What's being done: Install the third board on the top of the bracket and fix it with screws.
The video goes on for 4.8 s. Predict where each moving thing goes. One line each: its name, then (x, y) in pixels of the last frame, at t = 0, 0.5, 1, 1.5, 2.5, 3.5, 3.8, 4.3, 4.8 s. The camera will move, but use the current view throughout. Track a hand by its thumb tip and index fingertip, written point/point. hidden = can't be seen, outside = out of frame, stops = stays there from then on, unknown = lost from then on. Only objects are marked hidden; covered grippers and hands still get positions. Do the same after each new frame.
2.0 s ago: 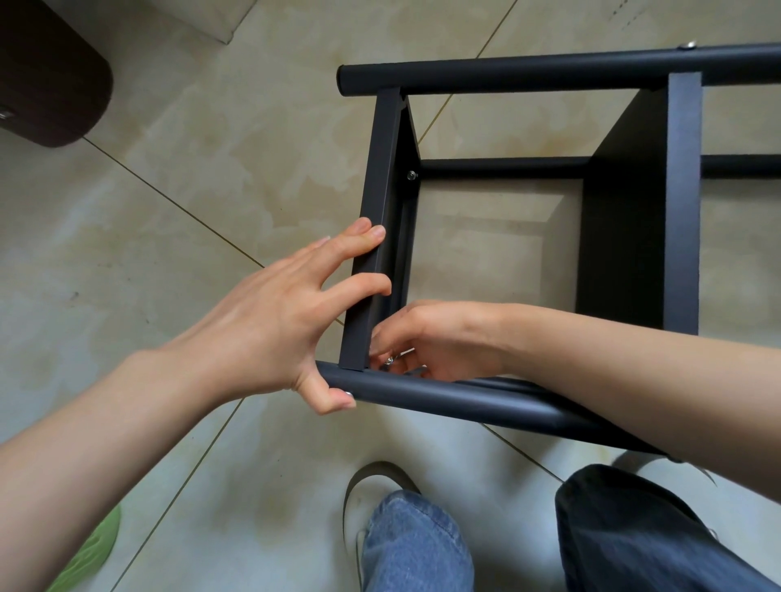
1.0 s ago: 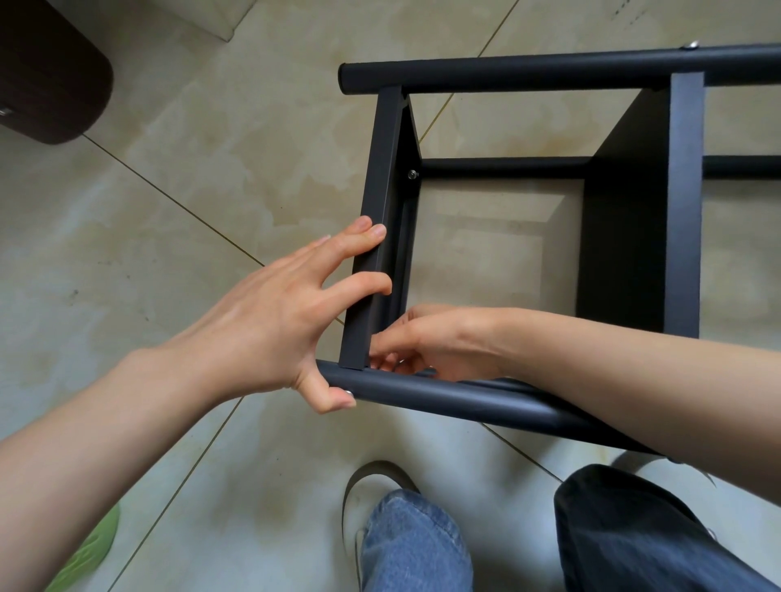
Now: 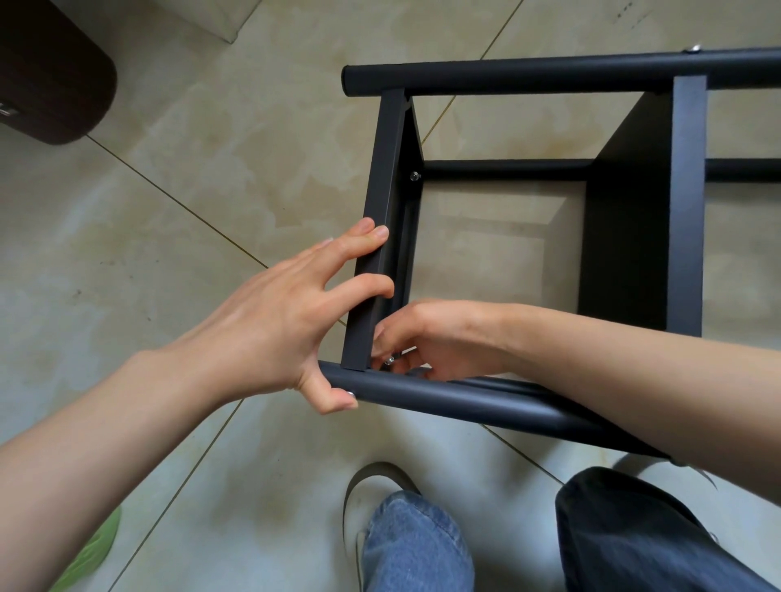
black three-tier shelf rack: (658, 234) (656, 235) (656, 247) (667, 250) (672, 284) (724, 190) hidden hidden hidden
left hand: (345, 411)/(374, 297) (346, 409)/(374, 301) (352, 400)/(388, 279) (409, 379)/(405, 291) (495, 342)/(504, 361) (471, 256)/(465, 313) unknown
right hand: (369, 356)/(372, 361) (369, 362)/(381, 366) (382, 339)/(381, 364) (489, 312)/(478, 332) (653, 64)/(635, 27) outside unknown

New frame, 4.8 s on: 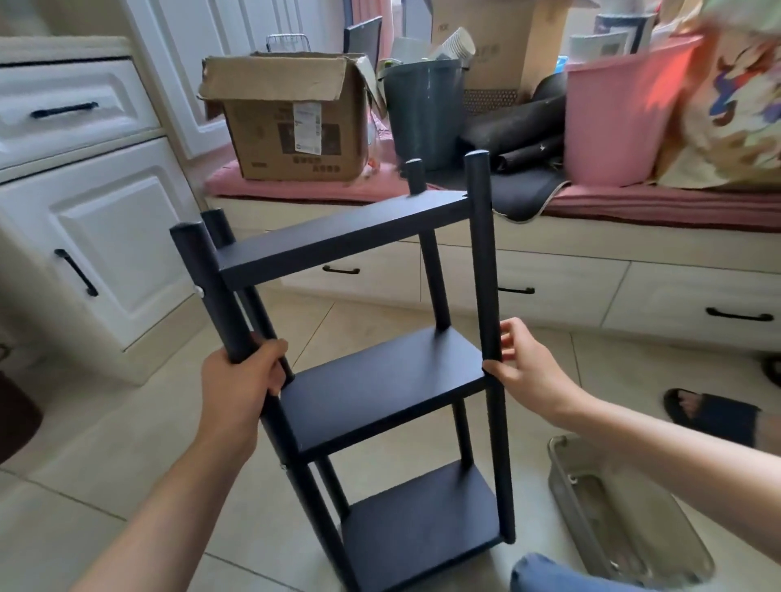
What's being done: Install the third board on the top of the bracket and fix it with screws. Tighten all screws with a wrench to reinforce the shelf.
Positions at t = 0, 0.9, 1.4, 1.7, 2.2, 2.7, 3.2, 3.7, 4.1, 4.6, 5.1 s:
black three-tier shelf rack: (381, 391) (400, 425) (403, 405) (412, 410) (397, 420) (387, 420) (389, 424) (392, 425) (403, 433) stops
left hand: (282, 342)/(267, 363) (294, 353)/(292, 327) (292, 347)/(274, 344) (352, 332)/(320, 337) (508, 304)/(516, 322) (508, 313)/(517, 327) (505, 313)/(528, 341) (507, 309)/(524, 337) (508, 308)/(530, 326) (508, 317)/(527, 343) (498, 307)/(525, 317)
right hand: (485, 361)/(489, 340) (515, 417)/(503, 387) (508, 435)/(499, 401) (501, 440)/(500, 420) (492, 428)/(492, 414) (494, 428)/(489, 405) (492, 434)/(484, 399) (520, 406)/(515, 382) (566, 305)/(555, 267) (551, 316)/(555, 282) (547, 307)/(543, 271)

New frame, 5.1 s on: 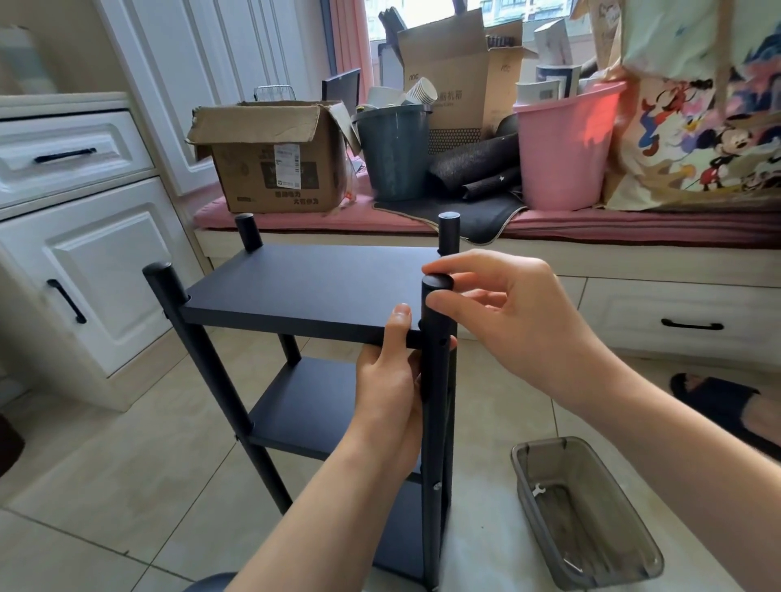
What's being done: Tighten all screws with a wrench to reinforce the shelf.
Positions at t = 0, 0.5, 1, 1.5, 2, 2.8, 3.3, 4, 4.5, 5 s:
black three-tier shelf rack: (323, 406) (346, 401) (367, 396) (382, 390) (408, 384) (396, 383) (368, 399) (355, 403) stops
translucent gray plastic bin: (583, 513) (583, 513) (583, 513) (583, 513) (583, 513) (526, 505) stops
long silver screw: (572, 565) (572, 565) (572, 565) (572, 565) (572, 565) (488, 531) (490, 440) (503, 319) stops
left hand: (404, 303)/(432, 312) (420, 294)/(444, 299) (430, 286)/(452, 311) (434, 286)/(454, 314) (441, 286)/(475, 317) (442, 290)/(475, 321) (447, 291)/(461, 308) (451, 293)/(478, 310) (452, 295)/(468, 314) (452, 296)/(468, 314)
right hand: (430, 297)/(423, 268) (449, 281)/(452, 257) (535, 347)/(531, 333) (556, 497)/(554, 494) (561, 553)/(568, 546) (490, 540)/(490, 535) (486, 433)/(491, 437) (504, 337)/(517, 334) (497, 341)/(513, 336) (496, 336)/(512, 333)

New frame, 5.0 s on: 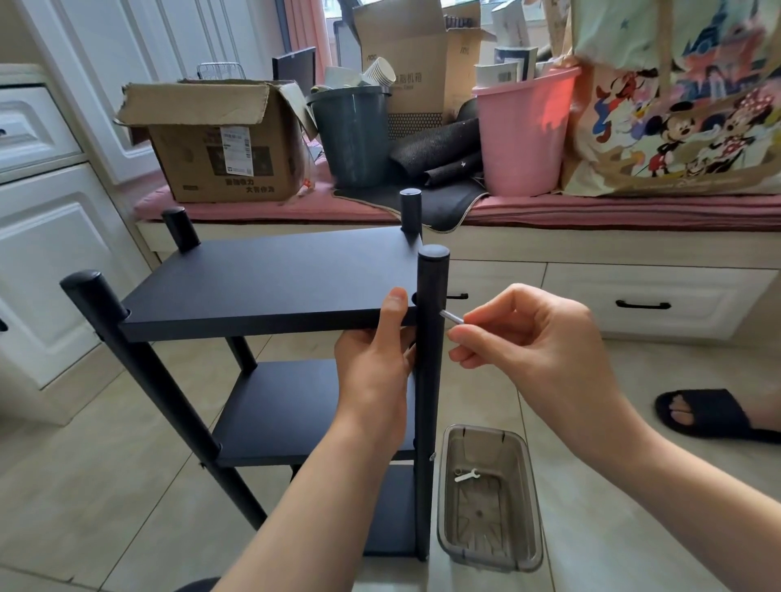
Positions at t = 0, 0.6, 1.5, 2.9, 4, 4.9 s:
long silver screw: (453, 317) (444, 314) (443, 314) (443, 312) (443, 311) (436, 312)
right hand: (449, 333)/(465, 329) (437, 324)/(453, 322) (428, 320)/(453, 318) (428, 318)/(453, 320) (438, 318)/(448, 312) (437, 320)/(450, 317)

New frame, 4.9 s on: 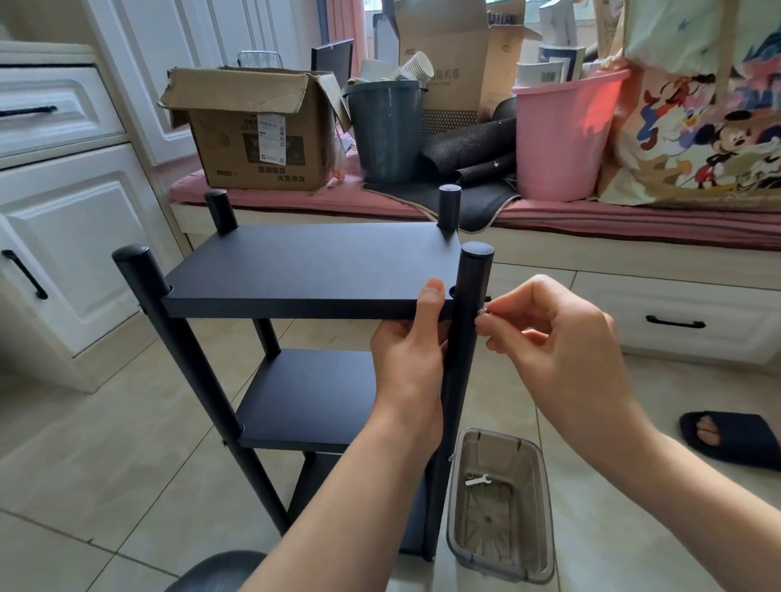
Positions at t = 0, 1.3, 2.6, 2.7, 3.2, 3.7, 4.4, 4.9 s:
black three-tier shelf rack: (330, 399) (335, 394) (333, 398) (334, 399) (334, 399) (336, 399) (327, 402) (301, 403)
left hand: (438, 276)/(472, 295) (439, 275)/(467, 294) (442, 281)/(468, 303) (442, 281)/(470, 308) (440, 281)/(468, 303) (447, 286)/(468, 301) (441, 294)/(419, 295) (463, 351)/(430, 296)
right hand: (474, 320)/(489, 318) (472, 310)/(483, 317) (475, 315)/(483, 317) (474, 315)/(482, 317) (471, 317)/(482, 315) (471, 320)/(489, 309) (468, 331)/(448, 273) (465, 336)/(446, 278)

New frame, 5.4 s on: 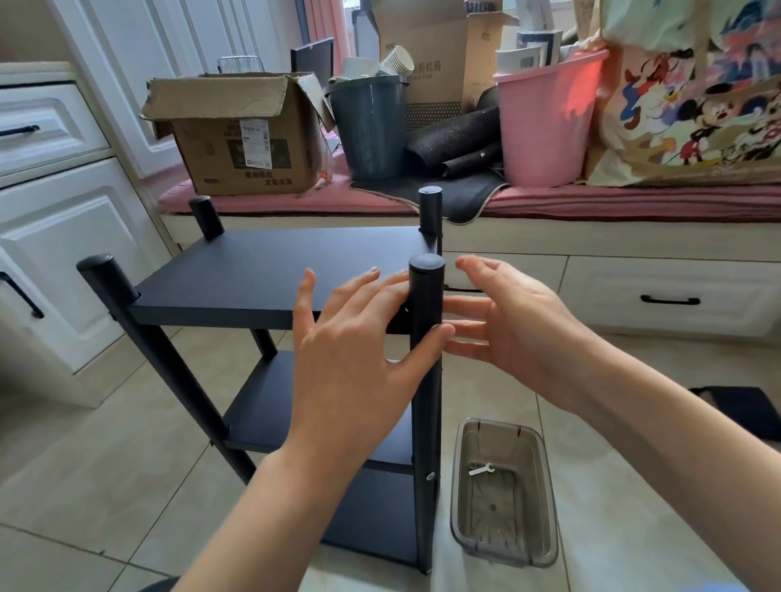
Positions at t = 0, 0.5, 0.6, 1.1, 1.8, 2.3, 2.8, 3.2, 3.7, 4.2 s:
black three-tier shelf rack: (278, 403) (277, 401) (277, 400) (266, 405) (270, 403) (275, 403) (271, 403) (273, 404) (297, 399) (315, 397)
left hand: (449, 323)/(421, 288) (444, 326)/(415, 298) (443, 324)/(414, 299) (442, 324)/(406, 276) (438, 320)/(405, 281) (439, 319)/(409, 279) (443, 323)/(404, 278) (439, 318)/(403, 280) (452, 303)/(415, 274) (461, 294)/(424, 271)
right hand: (461, 259)/(438, 268) (406, 284)/(383, 303) (407, 286)/(386, 302) (410, 284)/(387, 305) (416, 286)/(385, 302) (415, 288)/(388, 300) (414, 284)/(392, 300) (428, 291)/(398, 297) (471, 303)/(444, 293) (492, 377)/(482, 378)

